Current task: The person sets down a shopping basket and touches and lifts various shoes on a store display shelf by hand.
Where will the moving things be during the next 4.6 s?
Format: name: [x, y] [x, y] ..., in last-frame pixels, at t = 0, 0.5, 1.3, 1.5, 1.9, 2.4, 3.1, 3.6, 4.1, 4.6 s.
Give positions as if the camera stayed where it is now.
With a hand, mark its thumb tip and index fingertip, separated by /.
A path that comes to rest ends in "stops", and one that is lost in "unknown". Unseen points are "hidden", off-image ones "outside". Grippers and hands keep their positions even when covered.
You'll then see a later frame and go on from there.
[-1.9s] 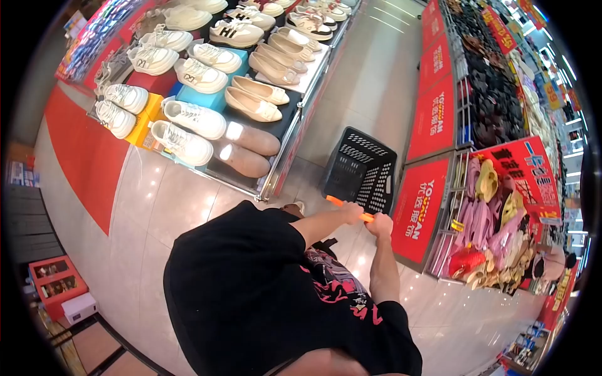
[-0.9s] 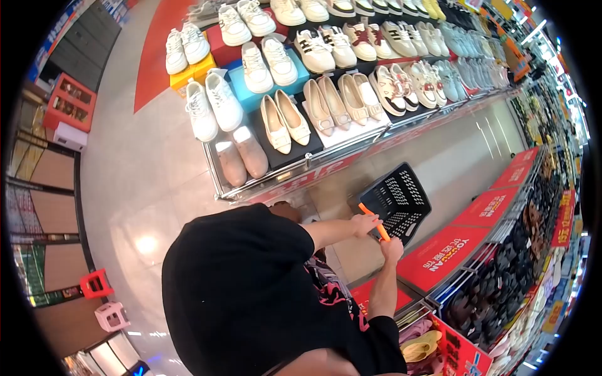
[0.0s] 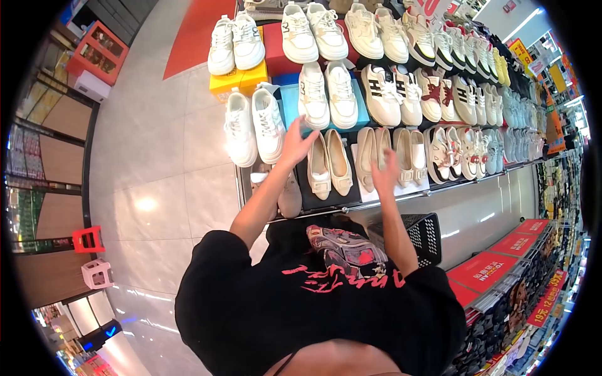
white sneaker with side logo, left foot: [341, 95] [341, 93] [342, 90] [342, 109] stops
left hand: [318, 131]/[305, 117] [331, 108]/[303, 90] [326, 101]/[302, 91] [318, 96]/[298, 91] [320, 63]/[294, 58] [324, 69]/[293, 60] [324, 71]/[292, 61] [256, 63]/[214, 51] [251, 67]/[211, 58] [234, 55]/[207, 56]
right hand: [372, 162]/[384, 150] [335, 126]/[357, 95] [336, 101]/[355, 79] [328, 63]/[355, 49] [325, 67]/[349, 53] [326, 69]/[345, 51] [328, 72]/[344, 51] stops

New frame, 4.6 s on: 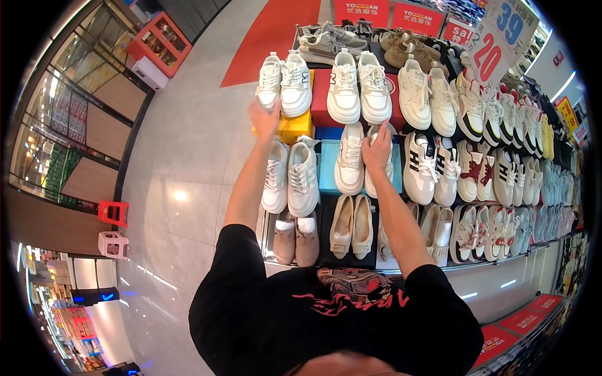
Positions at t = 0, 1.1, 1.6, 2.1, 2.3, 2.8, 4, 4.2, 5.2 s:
white sneaker with side logo, left foot: [373, 181] [373, 181] [373, 181] [373, 181] [373, 181] [373, 181] [379, 162] stops
left hand: [280, 101]/[253, 96] [278, 108]/[259, 97] [278, 109]/[257, 98] [272, 121]/[254, 112] [267, 170]/[252, 165] [283, 191]/[265, 179] [360, 194]/[336, 168] [360, 194]/[335, 169] [419, 204]/[404, 179]
right hand: [369, 139]/[389, 119] [295, 116]/[307, 100] [295, 122]/[308, 101] [296, 140]/[309, 119] [298, 201]/[316, 170] [301, 214]/[315, 176] [370, 196]/[397, 180] [376, 215]/[394, 202] [439, 204]/[457, 193]

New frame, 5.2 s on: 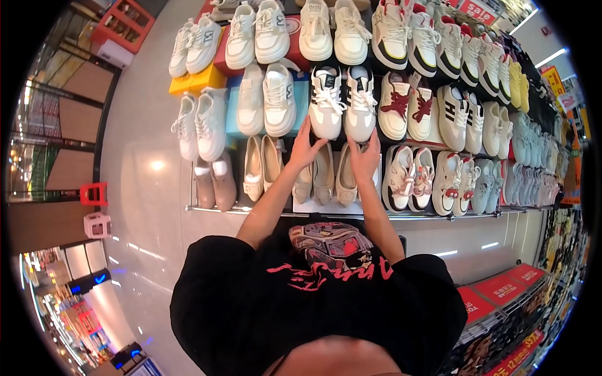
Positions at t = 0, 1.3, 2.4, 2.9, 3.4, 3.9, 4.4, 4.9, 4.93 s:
black shopping basket with orange handle: [399, 244] [399, 244] [399, 244] [399, 244] [399, 244] [399, 244] [399, 244] [364, 273] [364, 273]
left hand: [326, 140]/[307, 115] [256, 202]/[252, 177] [211, 189]/[190, 182] [313, 199]/[314, 179] [345, 205]/[351, 186] [342, 207]/[348, 188] [332, 250]/[348, 234] [312, 297]/[328, 303] [314, 297]/[329, 302]
right hand: [350, 140]/[375, 128] [266, 195]/[272, 168] [227, 207]/[231, 183] [357, 202]/[374, 197] [364, 202]/[380, 186] [363, 202]/[381, 188] [347, 286]/[358, 288] [322, 308]/[327, 311] [322, 308]/[326, 311]

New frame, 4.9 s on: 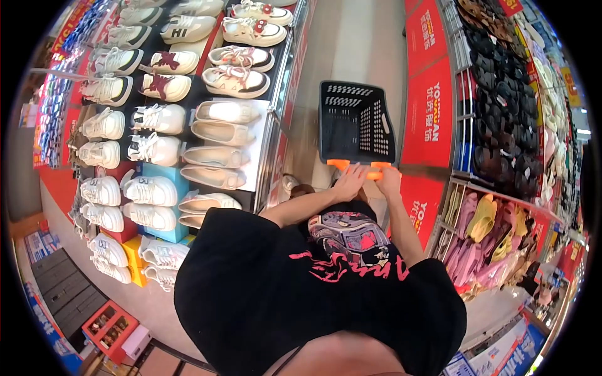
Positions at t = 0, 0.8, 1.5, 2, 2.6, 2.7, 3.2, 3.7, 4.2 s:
black shopping basket with orange handle: [357, 125] [358, 76] [347, 46] outside stops
left hand: [359, 184]/[367, 168] [358, 110]/[359, 96] [300, 56]/[296, 54] [254, 75]/[232, 98] [251, 74]/[235, 94] [251, 75]/[235, 94] [195, 84]/[177, 103] [192, 82]/[173, 101] [192, 85]/[172, 101]
right hand: [377, 177]/[381, 173] [375, 106]/[380, 104] [350, 60]/[351, 52] [255, 65]/[236, 46] [252, 63]/[232, 48] [252, 63]/[233, 47] [193, 55]/[176, 40] [185, 74]/[172, 51] [185, 75]/[172, 53]

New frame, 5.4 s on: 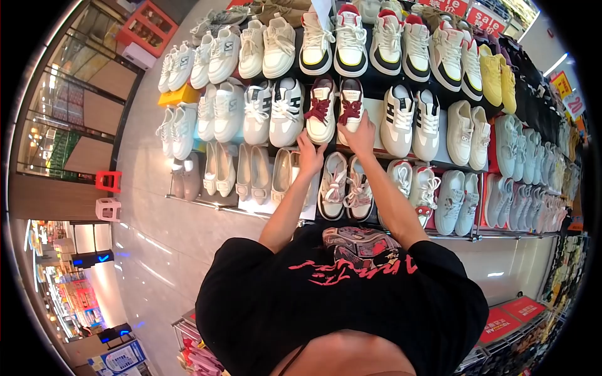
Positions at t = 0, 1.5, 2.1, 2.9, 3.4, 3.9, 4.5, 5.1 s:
left hand: [325, 144]/[305, 127] [402, 195]/[400, 166] [396, 158]/[377, 118] [397, 158]/[382, 119] [400, 89]/[387, 61] [401, 78]/[382, 53] [402, 81]/[385, 56] [328, 70]/[308, 51]
right hand: [338, 128]/[365, 109] [417, 201]/[438, 187] [416, 147]/[441, 133] [418, 140]/[441, 131] [410, 77]/[432, 64] stops

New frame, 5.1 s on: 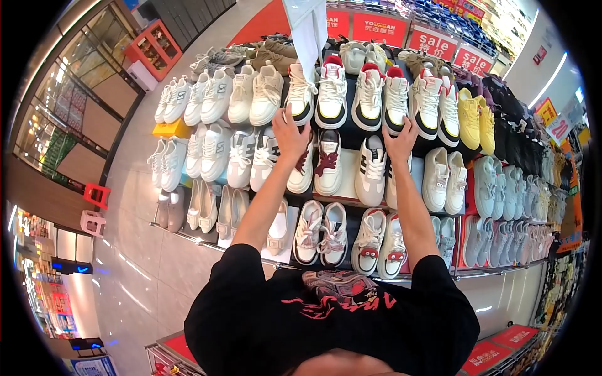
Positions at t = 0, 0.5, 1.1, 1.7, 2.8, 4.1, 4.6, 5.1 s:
left hand: [307, 122]/[290, 103] [306, 122]/[280, 114] [306, 121]/[282, 112] stops
right hand: [386, 125]/[405, 116] [327, 140]/[346, 120] [316, 143]/[345, 119] stops

